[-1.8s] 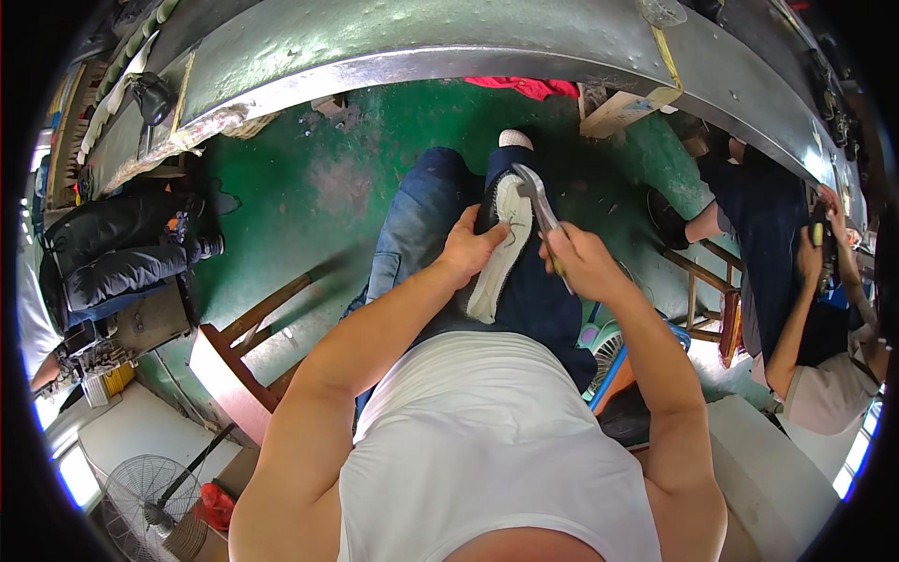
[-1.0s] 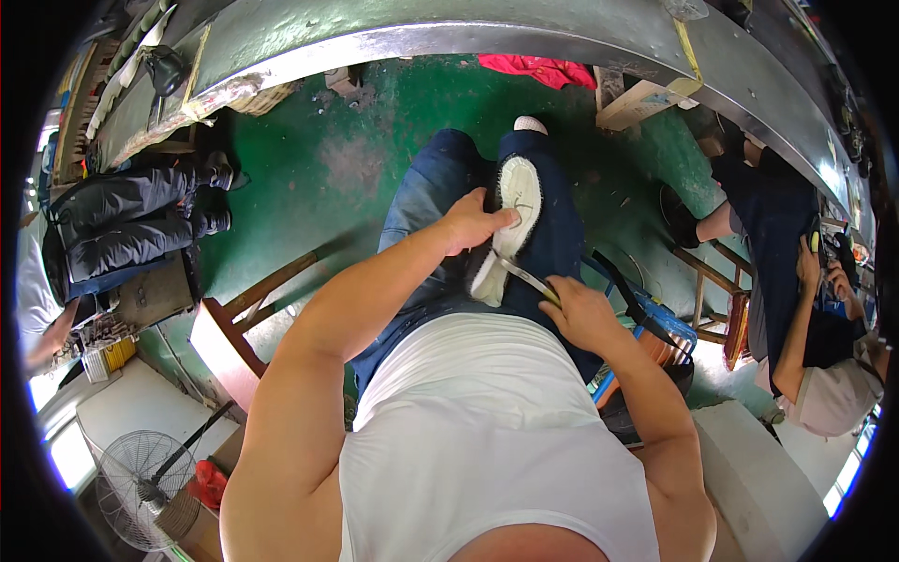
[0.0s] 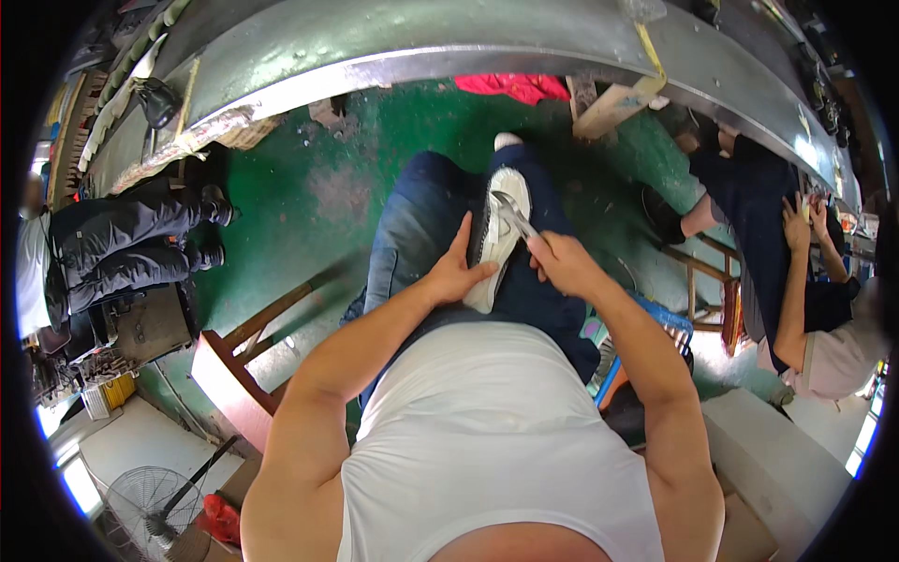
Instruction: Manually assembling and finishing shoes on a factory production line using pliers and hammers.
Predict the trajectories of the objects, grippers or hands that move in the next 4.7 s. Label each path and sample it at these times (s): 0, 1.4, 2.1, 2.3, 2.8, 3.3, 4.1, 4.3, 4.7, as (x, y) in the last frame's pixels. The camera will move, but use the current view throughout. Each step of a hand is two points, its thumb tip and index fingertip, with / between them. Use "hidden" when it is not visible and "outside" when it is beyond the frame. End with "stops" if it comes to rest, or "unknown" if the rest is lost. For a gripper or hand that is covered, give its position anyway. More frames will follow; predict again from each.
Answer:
metal lasting pliers with yellowish handles: (521, 225) (503, 279) stops
black lace-up shoe on a green last: (496, 236) (509, 51) outside (707, 4) stops
left hand: (495, 264)/(467, 212) (473, 50)/(496, 70) (422, 20)/outside outside outside (454, 1)/outside (438, 3)/outside (432, 5)/outside (417, 8)/outside
right hand: (537, 243)/(541, 261) (546, 80)/(535, 80) (691, 8)/(716, 19) outside outside outside outside outside outside

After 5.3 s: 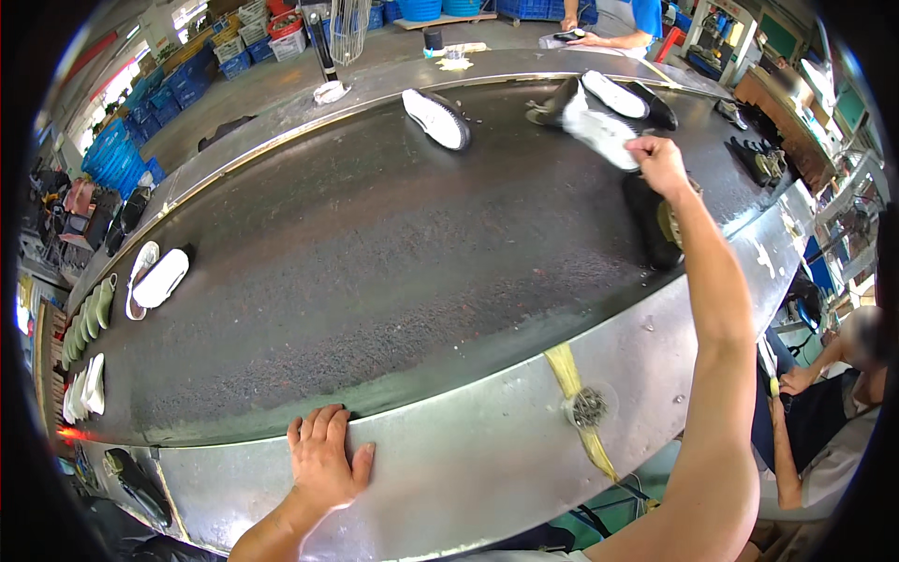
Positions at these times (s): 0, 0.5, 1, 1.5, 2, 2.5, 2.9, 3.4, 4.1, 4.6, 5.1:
metal lasting pliers with yellowish handles: (539, 561) (539, 561) (539, 561) (539, 561) (539, 561) (539, 561) (539, 561) (539, 561) (539, 561) (592, 547) (528, 538)
black leather shoe with white underside: (601, 135) (363, 555) (424, 559) (528, 147) (554, 100) (554, 100) (554, 100) (554, 100) (554, 100) hidden hidden
black lace-up shoe with white underside marked 2: (552, 105) (552, 105) (552, 105) (552, 105) (547, 124) (480, 518) outside outside outside outside outside
left hand: (369, 451)/(346, 414) outside/(279, 526) outside (398, 531)/(359, 499) (399, 536)/(362, 503) outside/(321, 526) outside outside/(460, 556) (542, 542)/(523, 516) outside/(476, 549) outside/(477, 548)
right hand: (635, 149)/(628, 144) outside outside (549, 228)/(572, 173) (552, 147)/(570, 122) outside/(550, 519) outside outside (551, 555)/(552, 541) outside outside

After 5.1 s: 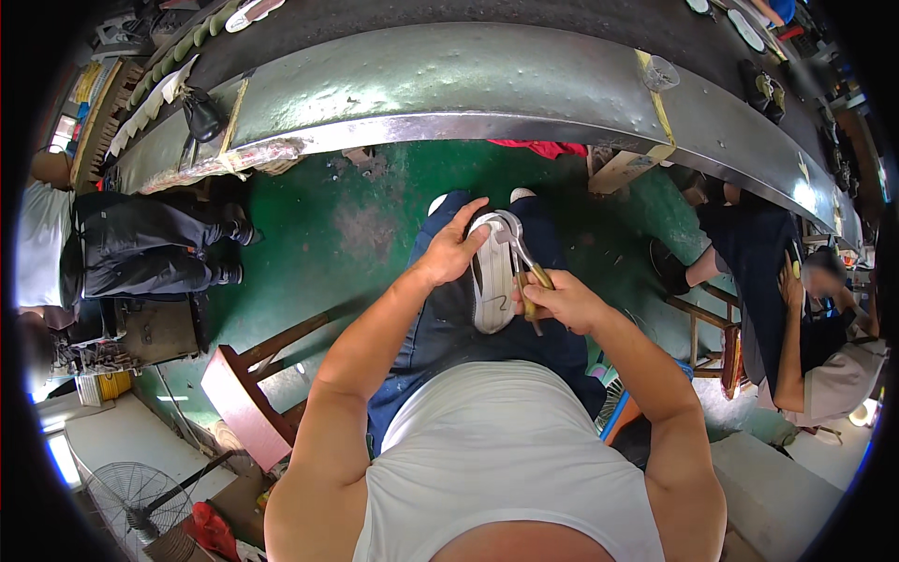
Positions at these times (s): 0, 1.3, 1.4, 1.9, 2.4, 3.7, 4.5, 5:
metal lasting pliers with yellowish handles: (525, 263) (525, 242) (527, 231) (545, 174) (574, 207) (557, 302) (531, 305) (522, 316)
black lace-up shoe with white underside marked 2: (494, 271) (508, 291) (505, 287) (481, 248) (481, 255) (515, 287) (520, 288) (506, 276)
left hand: (487, 228)/(486, 201) (510, 326)/(492, 263) (506, 317)/(484, 255) (454, 250)/(481, 238) (466, 245)/(487, 245) (504, 327)/(491, 270) (507, 328)/(483, 278) (470, 272)/(476, 270)
right hand: (525, 287)/(515, 290) (516, 275)/(517, 252) (513, 267)/(517, 247) (531, 216)/(535, 197) (546, 235)/(554, 227) (564, 330)/(566, 313) (566, 330)/(561, 317) (535, 336)/(536, 322)

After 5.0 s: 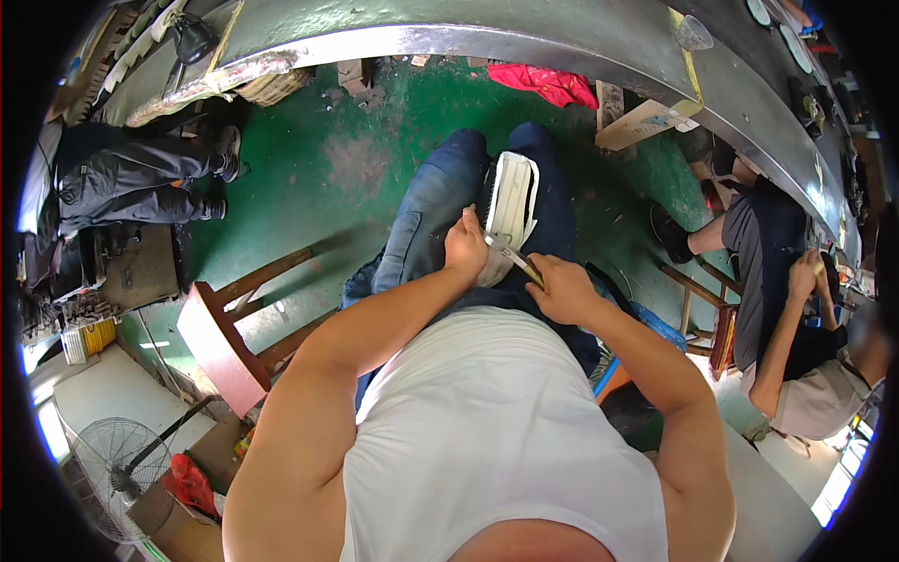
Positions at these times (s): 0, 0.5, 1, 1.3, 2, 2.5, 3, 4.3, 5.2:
metal lasting pliers with yellowish handles: (518, 261) (543, 230) (540, 200) (539, 240) (571, 250) (546, 242) (526, 227) (560, 194) (514, 254)
black lace-up shoe with white underside marked 2: (507, 215) (518, 223) (513, 226) (509, 229) (501, 229) (520, 228) (503, 227) (513, 226) (504, 223)
left hand: (468, 207)/(473, 208) (503, 229)/(500, 197) (508, 244)/(511, 208) (498, 268)/(475, 214) (528, 198)/(516, 177) (504, 229)/(497, 231) (486, 195)/(513, 208) (526, 199)/(518, 196) (521, 203)/(512, 199)
right hand: (533, 284)/(536, 268) (556, 254)/(560, 242) (546, 213)/(560, 221) (550, 261)/(556, 273) (569, 286)/(568, 277) (560, 269)/(560, 250) (541, 251)/(551, 250) (565, 217)/(562, 232) (537, 274)/(540, 256)

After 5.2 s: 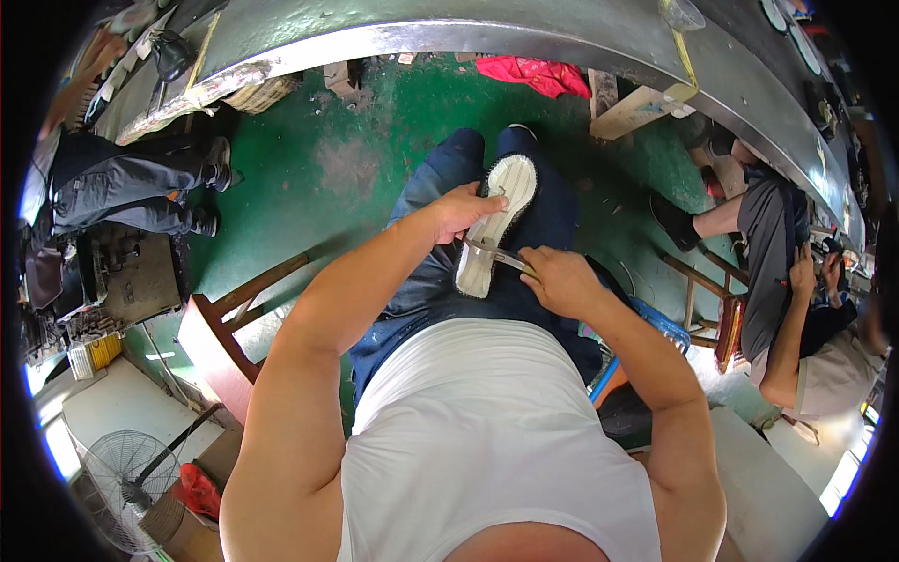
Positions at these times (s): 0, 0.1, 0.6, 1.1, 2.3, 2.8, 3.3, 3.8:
metal lasting pliers with yellowish handles: (506, 257) (505, 266) (532, 277) (538, 294) (559, 235) (541, 284) (549, 286) (549, 286)
black lace-up shoe with white underside marked 2: (493, 225) (489, 224) (512, 228) (514, 236) (498, 206) (470, 102) (473, 102) (486, 65)
left hand: (509, 204)/(501, 199) (508, 208)/(488, 202) (513, 243)/(496, 197) (504, 268)/(486, 217) (498, 176)/(495, 175) (425, 68)/(493, 81) (423, 61)/(492, 73) (422, 5)/(511, 24)
right hand: (528, 278)/(531, 259) (533, 292)/(537, 280) (550, 307)/(559, 298) (555, 319)/(565, 311) (557, 249)/(548, 264) (553, 316)/(569, 290) (587, 413)/(586, 394) (588, 390)/(585, 379)

